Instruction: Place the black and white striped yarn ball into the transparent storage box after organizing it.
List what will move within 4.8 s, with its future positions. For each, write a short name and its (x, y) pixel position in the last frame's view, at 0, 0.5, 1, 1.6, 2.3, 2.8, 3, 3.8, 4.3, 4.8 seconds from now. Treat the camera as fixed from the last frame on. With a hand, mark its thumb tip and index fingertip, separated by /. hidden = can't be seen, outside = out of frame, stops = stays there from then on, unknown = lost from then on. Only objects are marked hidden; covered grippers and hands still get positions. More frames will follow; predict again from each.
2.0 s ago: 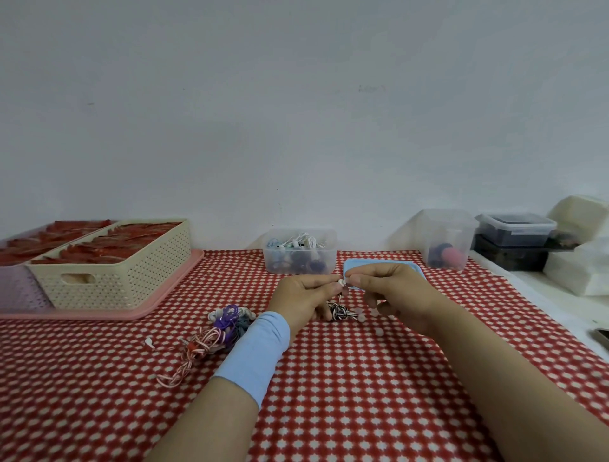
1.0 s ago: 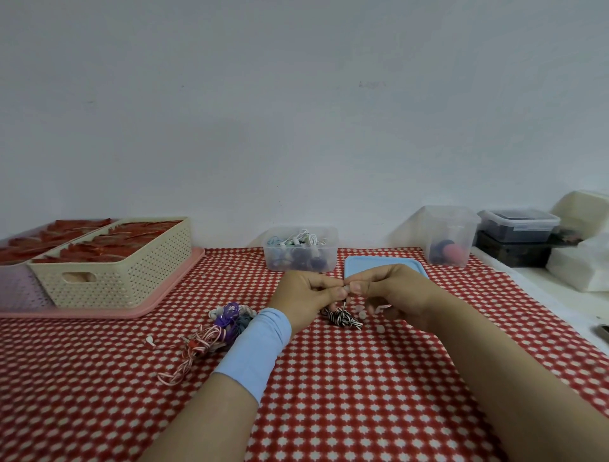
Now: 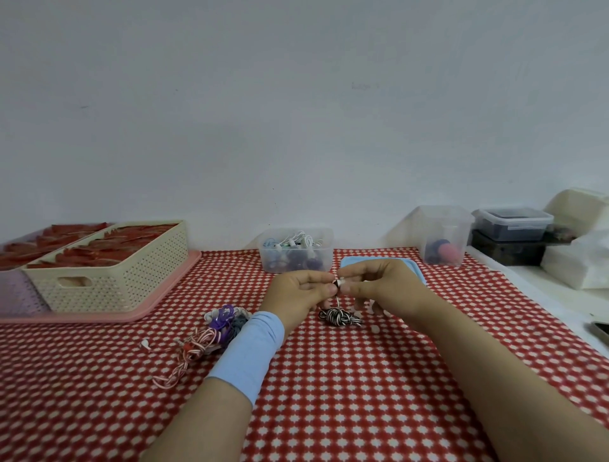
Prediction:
black and white striped cord bundle: (340, 316) (341, 316) (338, 314) (335, 319) (338, 324) (338, 323) (335, 311) (304, 212) (304, 233) (309, 242)
left hand: (334, 290)/(336, 280) (335, 289)/(335, 283) (334, 288)/(336, 278) (333, 292)/(336, 287) (334, 295)/(337, 287) (326, 323)/(337, 301) (327, 314)/(328, 300) (295, 217)/(291, 197) (295, 233)/(296, 222) (297, 237)/(295, 234)
right hand: (342, 287)/(338, 280) (341, 284)/(339, 279) (340, 276)/(335, 280) (341, 287)/(334, 288) (340, 291)/(336, 292) (347, 294)/(344, 298) (350, 281)/(345, 287) (310, 211)/(308, 207) (306, 226)/(311, 229) (324, 235)/(316, 242)

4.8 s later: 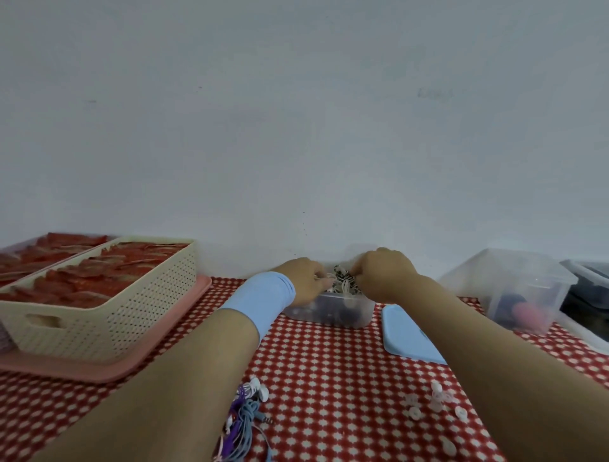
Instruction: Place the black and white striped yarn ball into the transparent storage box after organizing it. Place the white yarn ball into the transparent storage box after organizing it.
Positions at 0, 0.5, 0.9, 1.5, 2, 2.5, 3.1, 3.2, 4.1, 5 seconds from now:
white cord bundle: (213, 393) (213, 393) (213, 393) (252, 351) (372, 343) (366, 372) (365, 421) (366, 420) (360, 395) (371, 415)
left hand: (330, 277)/(326, 271) (326, 272)/(322, 253) (230, 346)/(235, 331) (228, 339)/(231, 341) (354, 315)/(357, 331) (266, 429)/(283, 408) (399, 417)/(393, 400) (395, 412)/(391, 399) (361, 349)/(364, 336) (380, 360)/(388, 365)
right hand: (364, 276)/(351, 283) (354, 255)/(334, 245) (245, 354)/(242, 354) (239, 335)/(239, 335) (378, 343)/(357, 344) (371, 357)/(361, 362) (418, 404)/(405, 393) (410, 410)/(396, 394) (401, 397)/(393, 393) (396, 373)/(387, 366)

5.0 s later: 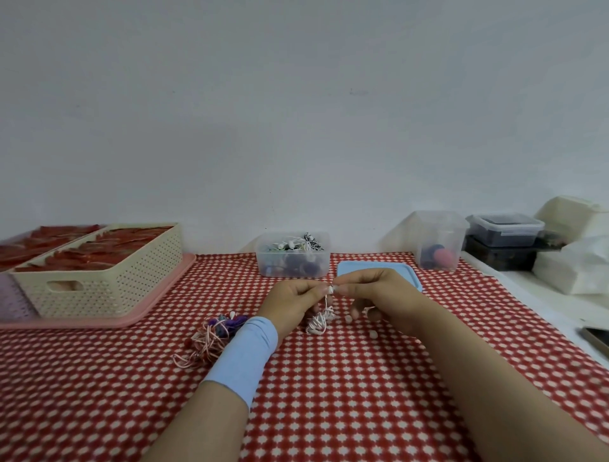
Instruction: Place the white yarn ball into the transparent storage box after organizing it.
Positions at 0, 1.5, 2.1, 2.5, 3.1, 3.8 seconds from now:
white cord bundle: (321, 320) (325, 324) (335, 325) (330, 322) (326, 319) (325, 319)
left hand: (326, 285)/(333, 288) (335, 297)/(334, 286) (340, 294)/(342, 289) (323, 290)/(323, 280) (316, 299)/(314, 288) (306, 303)/(308, 302)
right hand: (336, 289)/(330, 286) (337, 289)/(335, 287) (343, 295)/(340, 299) (365, 301)/(361, 302) (358, 307)/(356, 308) (337, 296)/(334, 295)

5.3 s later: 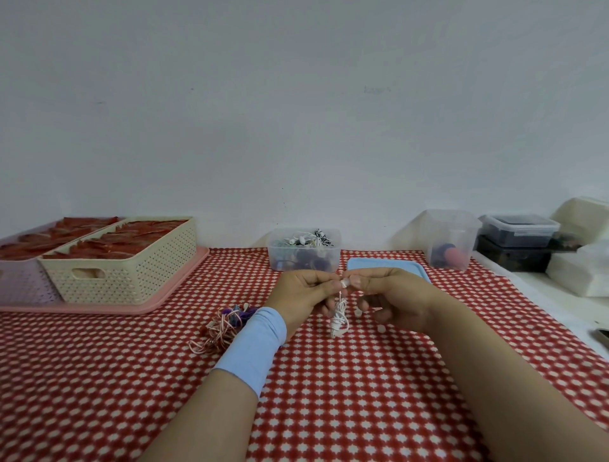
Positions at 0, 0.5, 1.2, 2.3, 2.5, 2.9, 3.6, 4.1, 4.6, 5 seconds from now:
white cord bundle: (340, 321) (340, 324) (338, 320) (343, 322) (337, 320) (334, 315) (325, 259) (286, 224) (284, 242) (282, 240)
left hand: (340, 284)/(345, 285) (342, 289)/(346, 285) (339, 283)/(342, 284) (340, 287)/(348, 284) (337, 284)/(343, 282) (337, 288)/(331, 283) (322, 261)/(321, 253) (281, 225)/(276, 223) (278, 234)/(282, 238) (265, 244)/(268, 245)
right hand: (348, 284)/(336, 286) (347, 292)/(337, 292) (344, 285)/(341, 278) (349, 283)/(337, 286) (344, 283)/(336, 284) (349, 287)/(349, 288) (327, 273)/(327, 271) (290, 221)/(289, 218) (286, 231)/(287, 239) (282, 226)/(268, 231)

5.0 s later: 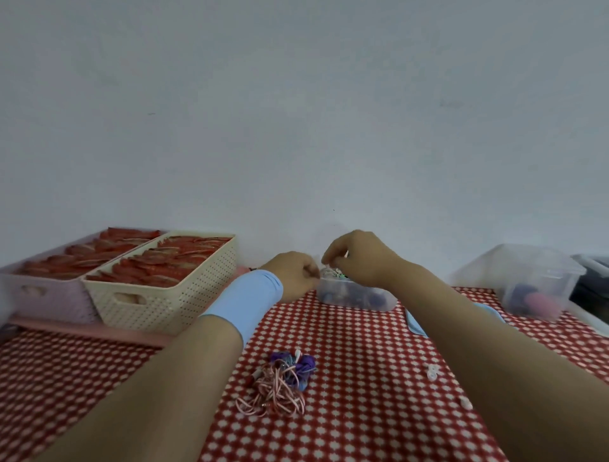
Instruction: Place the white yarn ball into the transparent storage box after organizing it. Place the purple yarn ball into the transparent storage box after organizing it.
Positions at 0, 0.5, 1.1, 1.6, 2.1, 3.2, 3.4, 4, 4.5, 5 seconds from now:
purple cord bundle: (296, 363) (299, 365) (370, 319) (381, 328) (389, 327) (401, 331) (392, 324) (393, 336) (408, 343) (402, 352)
blue cord bundle: (293, 375) (315, 350) (341, 320) (343, 335) (338, 333) (355, 328) (356, 323) (335, 336) (315, 348) (315, 348)
left hand: (318, 278)/(320, 278) (306, 379)/(301, 341) (334, 304)/(338, 295) (322, 321)/(335, 315) (328, 309)/(343, 307) (343, 326)/(364, 314) (347, 330)/(352, 347) (349, 308)/(374, 311) (389, 348)/(400, 347) (394, 323)/(400, 324)
right hand: (338, 258)/(322, 263) (305, 373)/(296, 354) (363, 297)/(360, 315) (368, 307)/(365, 318) (373, 299)/(383, 327) (392, 327)/(380, 324) (395, 310)/(382, 316) (405, 325)/(395, 307) (446, 363)/(427, 351) (430, 380)/(420, 369)

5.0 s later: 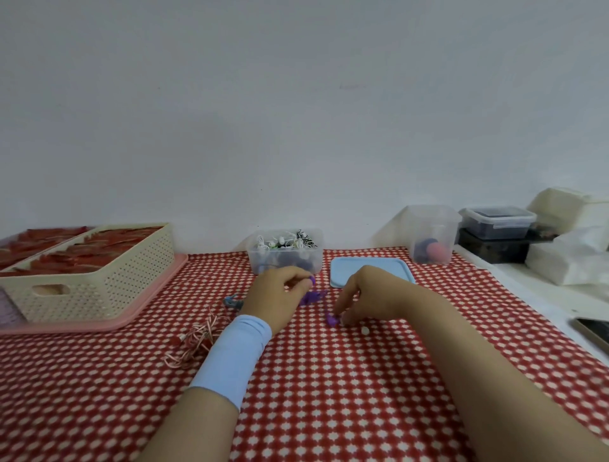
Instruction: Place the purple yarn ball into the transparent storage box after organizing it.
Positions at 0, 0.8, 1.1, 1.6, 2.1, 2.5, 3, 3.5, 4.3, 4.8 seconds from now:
purple cord bundle: (312, 297) (314, 307) (310, 305) (318, 306) (321, 312) (323, 316) (325, 317) (323, 320) stops
left hand: (307, 276)/(313, 277) (310, 267)/(310, 274) (306, 267)/(315, 269) (312, 275)/(320, 270) (316, 280)/(327, 277) (320, 282)/(331, 280) (319, 282)/(330, 280) (317, 288)/(327, 285) (314, 283)/(321, 280) (313, 287)/(318, 282)
right hand: (339, 319)/(332, 312) (343, 295)/(336, 295) (335, 289)/(330, 285) (328, 275)/(324, 272) (327, 279)/(318, 279) (329, 284)/(316, 283) (332, 282)/(318, 281) (328, 287)/(316, 287) (322, 283)/(320, 279) (320, 279)/(316, 277)

